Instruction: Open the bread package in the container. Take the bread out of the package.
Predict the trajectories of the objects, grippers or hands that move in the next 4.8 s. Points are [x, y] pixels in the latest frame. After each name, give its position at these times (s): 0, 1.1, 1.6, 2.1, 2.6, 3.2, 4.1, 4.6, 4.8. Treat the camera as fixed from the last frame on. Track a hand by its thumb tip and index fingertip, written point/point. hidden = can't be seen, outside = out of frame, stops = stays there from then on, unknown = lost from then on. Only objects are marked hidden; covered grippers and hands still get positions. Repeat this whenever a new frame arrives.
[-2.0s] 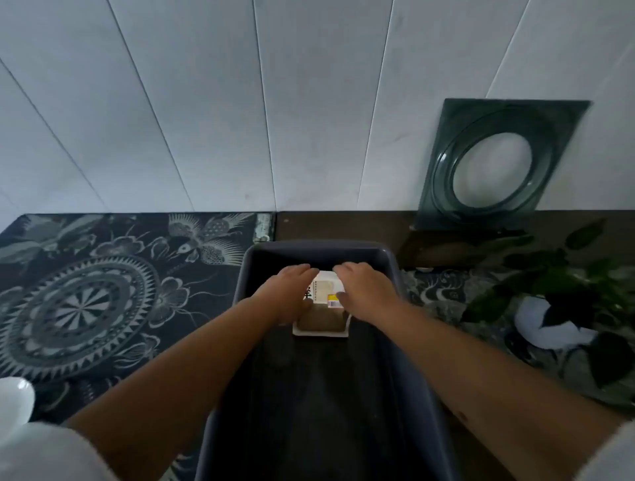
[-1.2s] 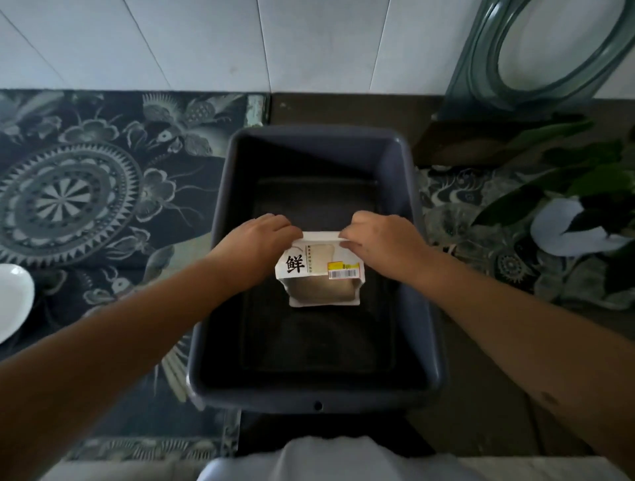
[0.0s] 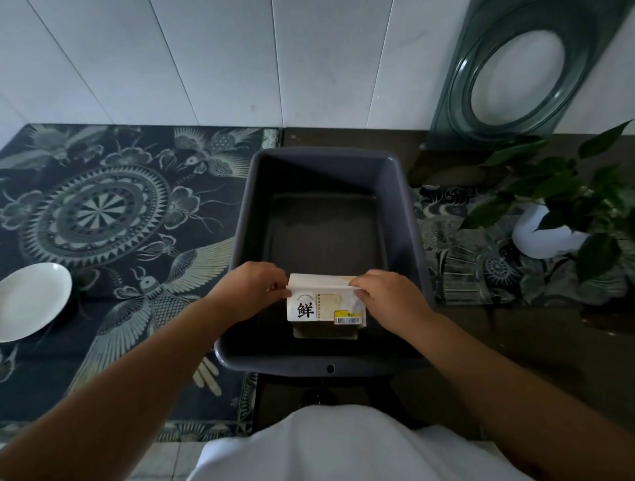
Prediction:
white paper bread bag: [325, 305] [328, 305] [329, 307] [329, 310] [330, 309] [331, 307] [327, 291] [328, 285] [330, 296]
left hand: [289, 293]/[283, 291] [299, 297]/[298, 278] [304, 290]/[310, 274] [300, 293]/[308, 279] [310, 293]/[313, 285] [317, 297]/[326, 277] [299, 346]/[320, 337] [289, 337]/[324, 309] [325, 316]/[305, 293]
right hand: [355, 288]/[350, 287] [358, 295]/[353, 282] [353, 283]/[354, 282] [356, 285]/[353, 283] [353, 297]/[350, 284] [350, 278]/[347, 277] [338, 239]/[352, 252] [333, 293]/[339, 297] [336, 289]/[357, 283]

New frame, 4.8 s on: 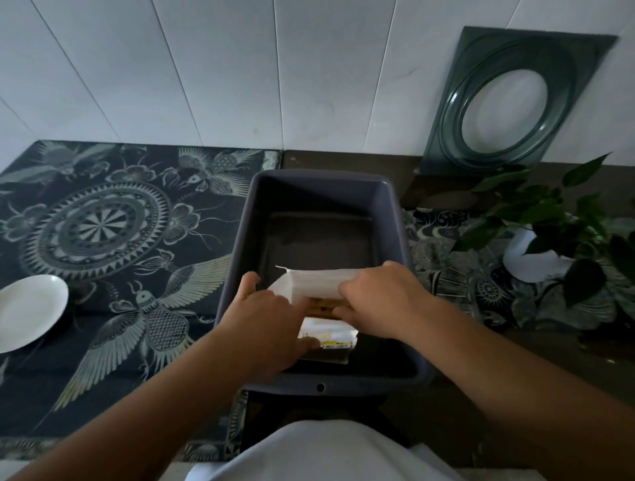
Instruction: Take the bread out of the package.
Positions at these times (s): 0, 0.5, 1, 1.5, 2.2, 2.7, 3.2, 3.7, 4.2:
white paper bread bag: [321, 314] [317, 316] [322, 298] [324, 303] [322, 298] [324, 281] [321, 284] [330, 289] [320, 316]
stack of brown bread slices: [321, 307] [321, 307] [321, 307] [321, 307] hidden hidden hidden hidden [306, 278]
left hand: [316, 334]/[297, 311] [303, 304]/[299, 300] [309, 312]/[302, 292] [296, 331]/[295, 315] [292, 312]/[319, 295] [283, 315]/[297, 305] [294, 322]/[301, 304] [304, 313]/[305, 282] [316, 314]/[296, 245]
right hand: [327, 308]/[348, 302] [333, 311]/[329, 300] [331, 309]/[324, 287] [339, 322]/[321, 295] [298, 290]/[308, 279] [303, 306]/[307, 294] [288, 283]/[290, 275] [305, 297]/[312, 296] [328, 284]/[327, 263]

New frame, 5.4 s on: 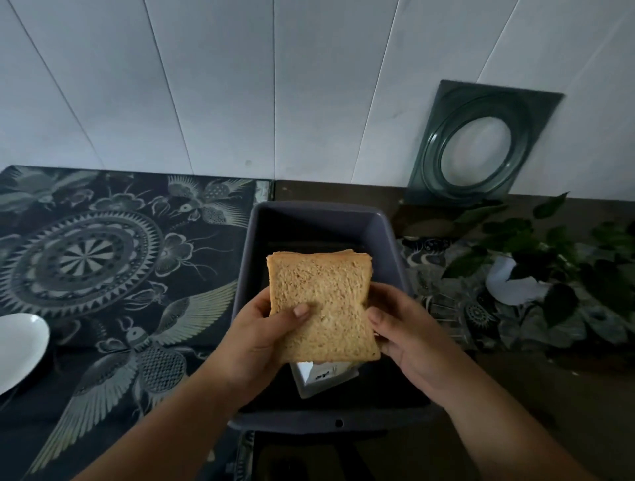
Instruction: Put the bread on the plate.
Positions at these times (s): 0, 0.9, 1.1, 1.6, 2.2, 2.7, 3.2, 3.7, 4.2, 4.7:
stack of brown bread slices: [321, 306] outside outside hidden hidden hidden hidden outside outside outside
left hand: [312, 309]/[312, 288] outside outside unknown
right hand: [359, 316]/[351, 290] outside outside unknown

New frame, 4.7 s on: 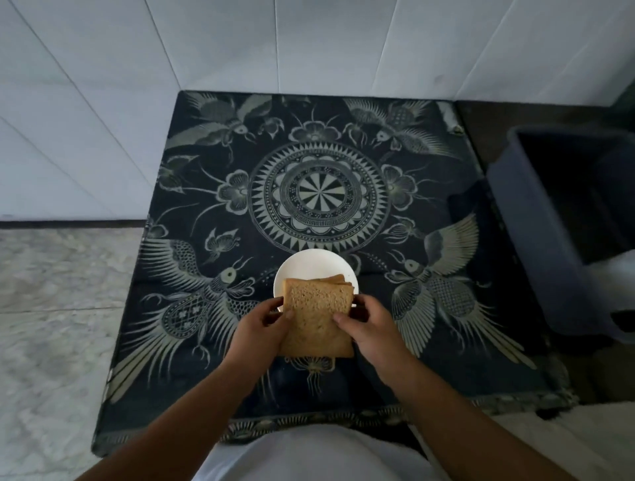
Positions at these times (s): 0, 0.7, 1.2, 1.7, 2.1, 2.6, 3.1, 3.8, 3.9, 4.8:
stack of brown bread slices: [316, 316] [318, 273] [317, 275] [316, 274] [316, 278] [317, 278] [317, 289] stops
left hand: [290, 310]/[288, 298] [298, 276]/[297, 262] [304, 284]/[290, 262] [306, 283]/[290, 263] [309, 293]/[295, 275] [316, 298]/[291, 275] [310, 325]/[294, 298] [307, 312]/[292, 285] [305, 311]/[291, 286] [301, 298]/[285, 277]
right hand: [333, 312]/[342, 298] [328, 272]/[336, 264] [321, 273]/[335, 263] [322, 273]/[338, 260] [322, 283]/[339, 270] [326, 285]/[342, 271] [327, 309]/[340, 292] [332, 306]/[338, 287] [332, 306]/[337, 287] [336, 272]/[332, 269]

